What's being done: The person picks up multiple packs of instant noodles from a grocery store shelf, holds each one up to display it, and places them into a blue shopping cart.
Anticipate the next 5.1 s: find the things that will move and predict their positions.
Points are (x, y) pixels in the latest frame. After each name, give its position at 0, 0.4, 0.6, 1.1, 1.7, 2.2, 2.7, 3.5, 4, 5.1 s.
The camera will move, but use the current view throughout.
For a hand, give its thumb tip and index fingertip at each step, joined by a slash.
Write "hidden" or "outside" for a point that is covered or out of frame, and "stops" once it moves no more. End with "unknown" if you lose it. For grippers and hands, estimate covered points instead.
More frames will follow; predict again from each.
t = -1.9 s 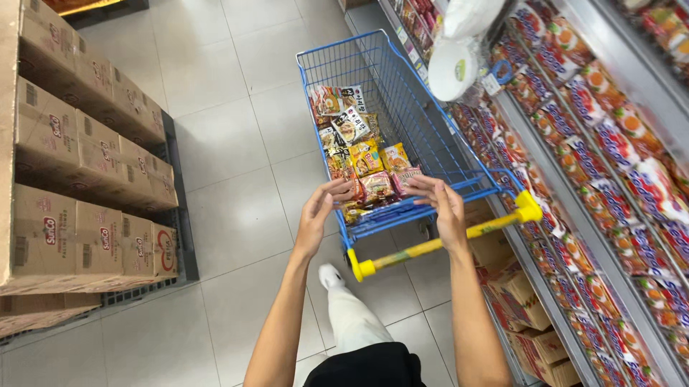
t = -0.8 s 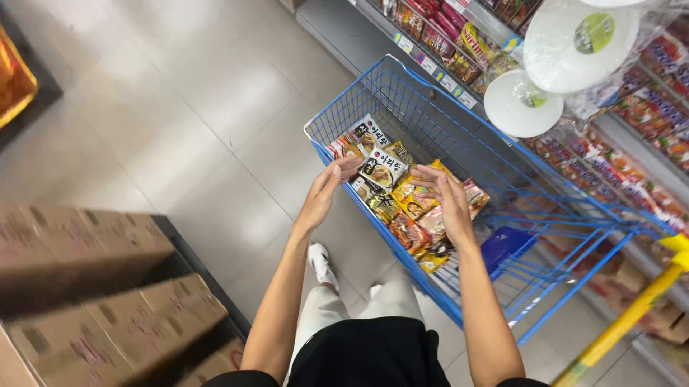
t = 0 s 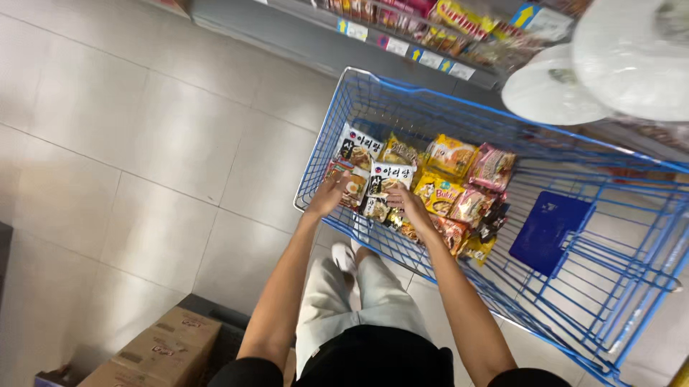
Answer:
white and red Indomie Mi Goreng Jumbo noodle pack: (349, 183) (353, 184) (355, 187) (357, 190) (380, 142) (329, 127) (145, 98) outside outside outside
left hand: (354, 175)/(350, 174) (345, 178)/(340, 176) (345, 168)/(338, 172) (351, 191)/(345, 181) (343, 130)/(359, 124) (256, 136)/(291, 115) (30, 120)/(78, 85) outside outside outside
right hand: (400, 182)/(387, 192) (380, 179)/(378, 189) (378, 178)/(376, 193) (372, 196)/(376, 194) (419, 153)/(420, 151) (396, 134)/(381, 121) (218, 95)/(195, 80) outside outside outside

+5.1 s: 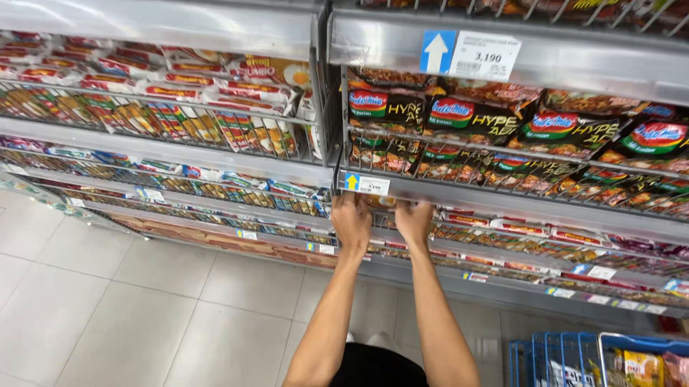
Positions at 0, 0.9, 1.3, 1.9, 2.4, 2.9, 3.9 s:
left hand: (365, 202)/(361, 193) (362, 211)/(359, 198) (374, 207)/(371, 205) (370, 209)/(367, 208) (370, 212)/(372, 208) (462, 287)/(474, 274) outside
right hand: (394, 197)/(400, 185) (390, 193)/(396, 176) (451, 199)/(455, 183) (394, 190)/(398, 177) (401, 200)/(404, 190) (497, 298)/(499, 288) outside

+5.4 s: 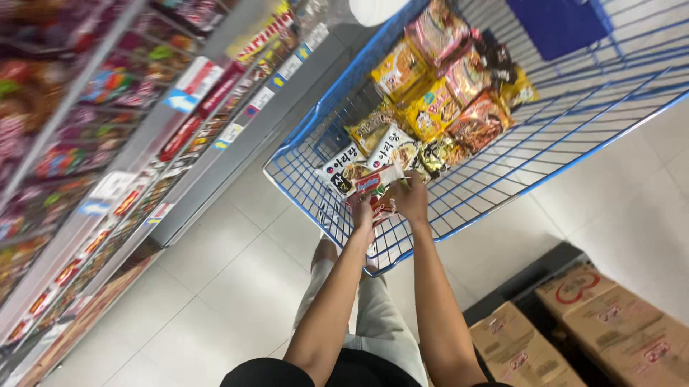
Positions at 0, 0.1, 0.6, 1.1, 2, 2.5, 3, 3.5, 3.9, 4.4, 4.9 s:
white and red Indomie Mi Goreng Jumbo noodle pack: (378, 191) (382, 195) (293, 269) outside outside outside outside outside outside outside outside
left hand: (370, 196)/(366, 196) (366, 192)/(362, 193) (261, 254)/(261, 232) outside outside outside outside outside outside outside outside
right hand: (391, 185)/(399, 176) (396, 184)/(403, 173) (326, 255)/(336, 217) outside outside outside outside outside outside outside outside

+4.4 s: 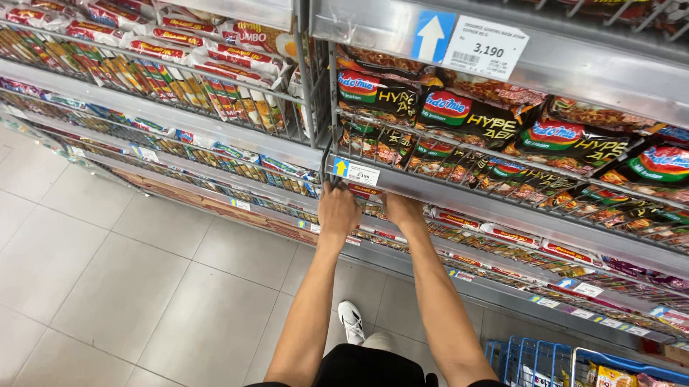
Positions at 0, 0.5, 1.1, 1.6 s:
left hand: (353, 202)/(342, 185) (344, 204)/(348, 191) (344, 234)/(352, 214) (420, 316)/(431, 294)
right hand: (380, 193)/(386, 193) (380, 199)/(376, 199) (394, 231)/(389, 215) (476, 314)/(462, 293)

